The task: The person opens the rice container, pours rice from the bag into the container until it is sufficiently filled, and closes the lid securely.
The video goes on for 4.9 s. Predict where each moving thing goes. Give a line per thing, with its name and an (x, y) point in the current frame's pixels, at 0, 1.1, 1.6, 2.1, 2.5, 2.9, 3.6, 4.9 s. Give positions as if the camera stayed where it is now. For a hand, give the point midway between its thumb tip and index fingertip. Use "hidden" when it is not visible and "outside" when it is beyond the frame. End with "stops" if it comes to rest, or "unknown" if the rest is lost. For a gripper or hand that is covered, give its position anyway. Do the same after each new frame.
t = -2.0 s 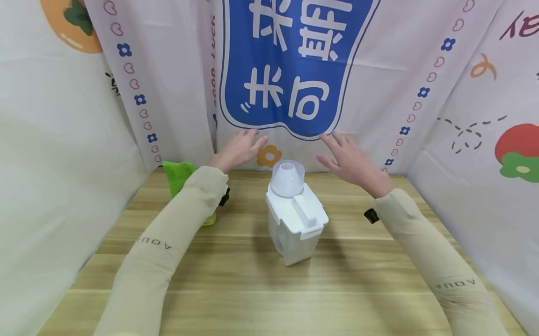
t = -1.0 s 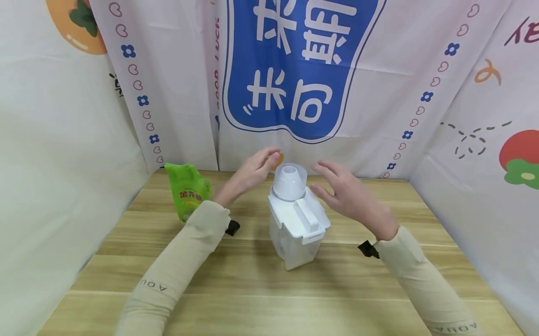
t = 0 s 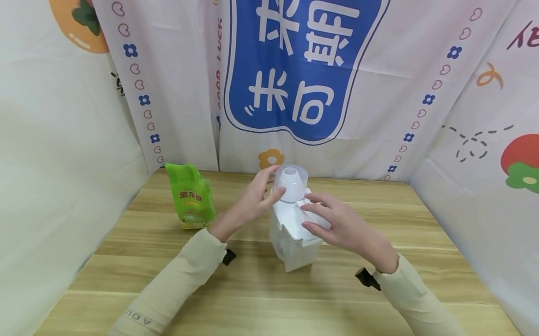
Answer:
translucent plastic rice container: (295, 244) (294, 240) (293, 239) (296, 240) (295, 240) (296, 239) (294, 239) (285, 239)
left hand: (276, 176) (284, 221) (287, 231) (288, 230) (288, 230) (287, 230) (287, 231) (272, 228)
right hand: (294, 219) (293, 218) (299, 218) (310, 222) (309, 222) (309, 222) (307, 222) (308, 202)

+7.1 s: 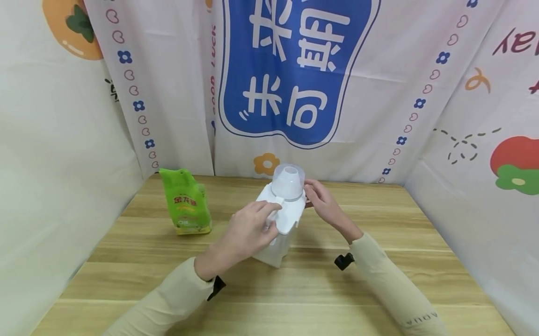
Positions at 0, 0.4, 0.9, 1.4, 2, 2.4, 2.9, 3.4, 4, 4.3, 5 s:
translucent plastic rice container: (275, 242) (274, 237) (272, 232) (272, 230) (276, 231) stops
left hand: (270, 217) (263, 210) (260, 197) (262, 196) stops
right hand: (295, 185) (302, 195) (305, 202) (301, 200) (303, 212) stops

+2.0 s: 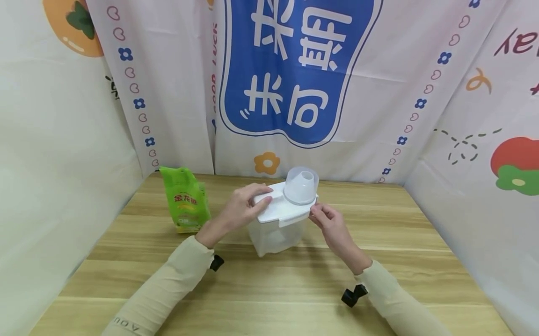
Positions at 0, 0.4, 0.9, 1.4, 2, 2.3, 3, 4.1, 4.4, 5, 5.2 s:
right hand: (304, 212) (302, 213) (301, 212) (301, 212) (301, 212) (301, 213) (302, 214) (308, 211) (314, 203) (309, 191) (306, 194)

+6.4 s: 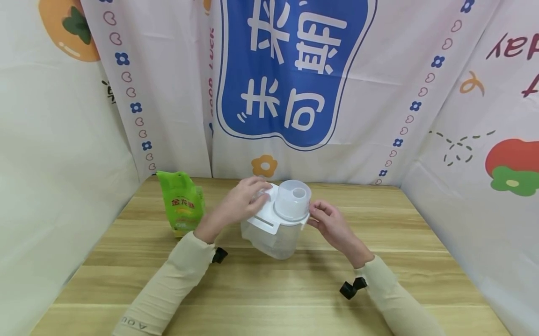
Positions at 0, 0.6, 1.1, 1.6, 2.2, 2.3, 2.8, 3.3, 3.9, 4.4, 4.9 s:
left hand: (263, 192) (268, 192) (268, 192) (268, 192) (269, 191) (268, 191) (268, 191) (266, 193) (261, 212) (259, 222) (261, 220)
right hand: (302, 209) (300, 216) (298, 220) (298, 221) (299, 222) (298, 222) (297, 221) (299, 215) (296, 195) (280, 189) (282, 192)

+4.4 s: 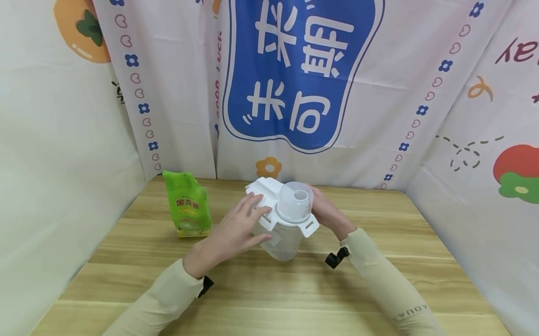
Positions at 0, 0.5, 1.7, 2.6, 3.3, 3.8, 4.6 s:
left hand: (263, 223) (265, 221) (248, 209) (245, 198) (251, 200) (255, 208) (259, 211)
right hand: (284, 191) (286, 194) (295, 202) (298, 207) (295, 208) (294, 211) (299, 217)

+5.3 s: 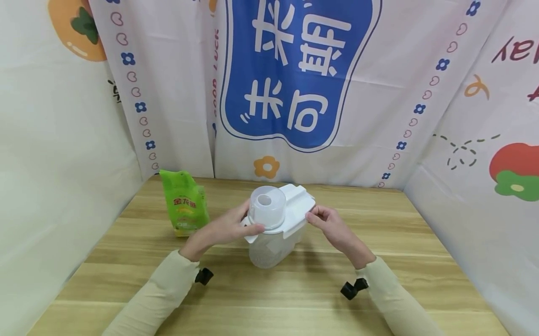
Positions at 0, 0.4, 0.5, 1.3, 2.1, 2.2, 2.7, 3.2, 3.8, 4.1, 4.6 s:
left hand: (258, 211) (258, 211) (258, 211) (258, 211) (257, 210) (256, 209) (243, 205) (245, 224) (265, 237) stops
right hand: (300, 218) (300, 218) (300, 218) (302, 217) (305, 215) (305, 214) (308, 203) (299, 189) (287, 196) stops

